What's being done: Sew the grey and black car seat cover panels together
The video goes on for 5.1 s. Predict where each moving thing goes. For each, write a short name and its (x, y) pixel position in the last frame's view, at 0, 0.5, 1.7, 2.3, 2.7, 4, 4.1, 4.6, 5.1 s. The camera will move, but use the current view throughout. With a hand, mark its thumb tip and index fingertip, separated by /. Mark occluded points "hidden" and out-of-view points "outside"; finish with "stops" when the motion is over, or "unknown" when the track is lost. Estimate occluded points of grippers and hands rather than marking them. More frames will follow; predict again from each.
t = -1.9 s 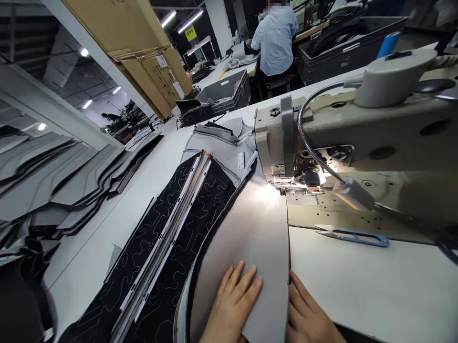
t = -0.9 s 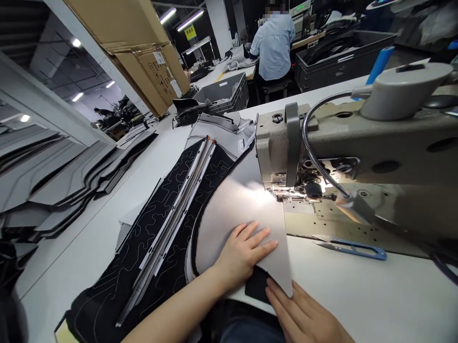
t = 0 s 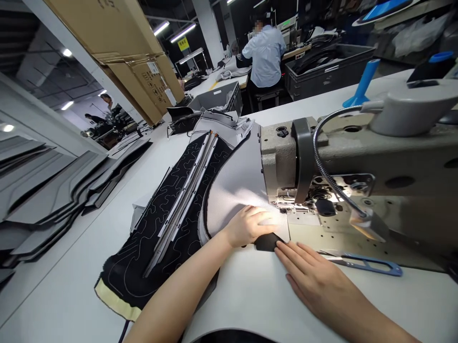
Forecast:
grey and black car seat cover: (197, 200) (199, 188) (197, 193) (164, 215) (145, 287) (159, 265) (158, 263) (165, 257) (163, 258)
left hand: (267, 228)/(277, 229) (264, 204)/(273, 207) (252, 198)/(259, 188) (83, 330)/(78, 340) unknown
right hand: (291, 271)/(276, 253) (290, 269)/(276, 250) (296, 274)/(279, 262) (259, 251)/(244, 235) (247, 254)/(246, 257) (258, 223)/(260, 228) (258, 224)/(261, 229) (260, 223)/(265, 232) (256, 233)/(261, 230)

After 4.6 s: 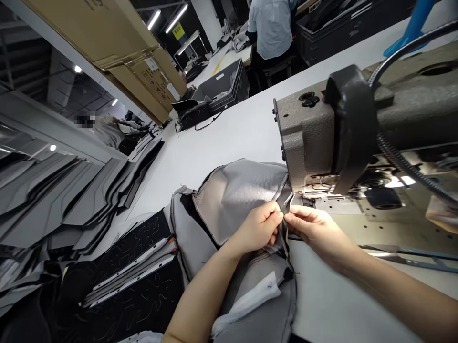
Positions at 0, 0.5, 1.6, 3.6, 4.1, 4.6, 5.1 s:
grey and black car seat cover: (186, 257) (184, 258) (194, 246) (193, 248) (193, 249) (180, 244) (163, 267)
left hand: (283, 215)/(276, 224) (282, 228)/(272, 233) (286, 216)/(275, 222) (281, 236)/(268, 241) (273, 233)/(270, 240) (259, 191)/(260, 197) (222, 263)/(228, 249)
right hand: (284, 217)/(291, 226) (281, 229)/(285, 223) (286, 213)/(276, 207) unknown

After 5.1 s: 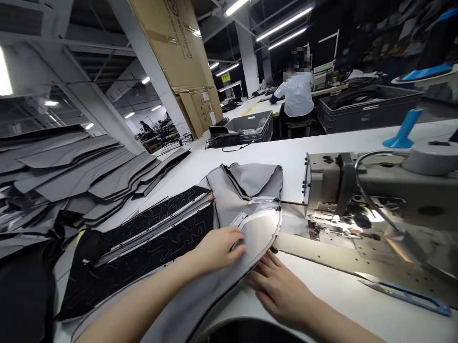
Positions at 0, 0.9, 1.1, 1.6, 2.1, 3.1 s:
grey and black car seat cover: (197, 238) (196, 248) (201, 247) (202, 244) (204, 249) (186, 233)
left hand: (246, 247)/(249, 241) (282, 249)/(283, 249) (289, 244)/(287, 245) (285, 261)/(289, 260) (284, 262)/(287, 265) (223, 256)/(226, 231)
right hand: (265, 290)/(247, 275) (298, 253)/(287, 248) (301, 253)/(291, 248) (290, 240)/(292, 240) (296, 236)/(300, 239) (284, 277)/(268, 262)

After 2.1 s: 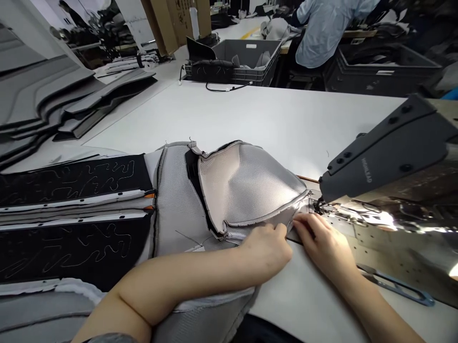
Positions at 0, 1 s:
grey and black car seat cover: (168, 229) (130, 218)
left hand: (274, 246)/(276, 248) (198, 254)/(204, 212)
right hand: (297, 221)/(298, 222) (280, 275)/(263, 258)

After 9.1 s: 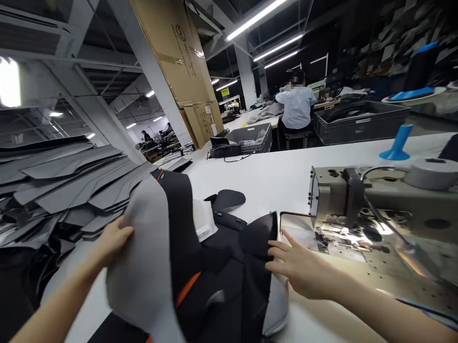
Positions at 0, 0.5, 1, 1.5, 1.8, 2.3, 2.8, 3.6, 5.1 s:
black and grey seat cover with orange stripe: (204, 272) (221, 290) (217, 280) (222, 272) (223, 266) (243, 266) (254, 263) (254, 268) (251, 265)
left hand: (136, 233)/(140, 223) (232, 233)/(230, 218) (250, 221)/(248, 209) (231, 197)/(235, 194) (279, 254)/(277, 250) (317, 269)/(319, 257) (318, 271)/(337, 255) (327, 259)/(330, 248) (326, 258)/(329, 250)
right hand: (289, 276)/(271, 272) outside/(272, 313) (280, 249)/(268, 236) (281, 252)/(270, 231) (292, 287)/(276, 273) (332, 314)/(314, 300) (346, 325)/(326, 305) (343, 316)/(323, 303) (350, 305)/(326, 289)

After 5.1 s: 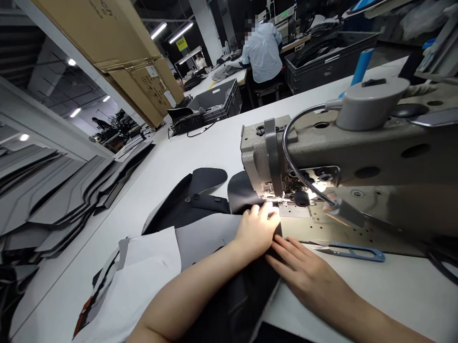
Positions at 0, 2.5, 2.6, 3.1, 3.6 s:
black and grey seat cover with orange stripe: (195, 255) (210, 259) (200, 275) (198, 253) (210, 244)
left hand: (272, 226)/(276, 216) (202, 236)/(210, 213) (203, 224)/(213, 203) (249, 274)/(265, 250) (259, 280)/(272, 238)
right hand: (285, 267)/(267, 258) (263, 248)/(245, 237) (266, 248)/(245, 235) (262, 293)/(244, 271) (264, 287)/(251, 266)

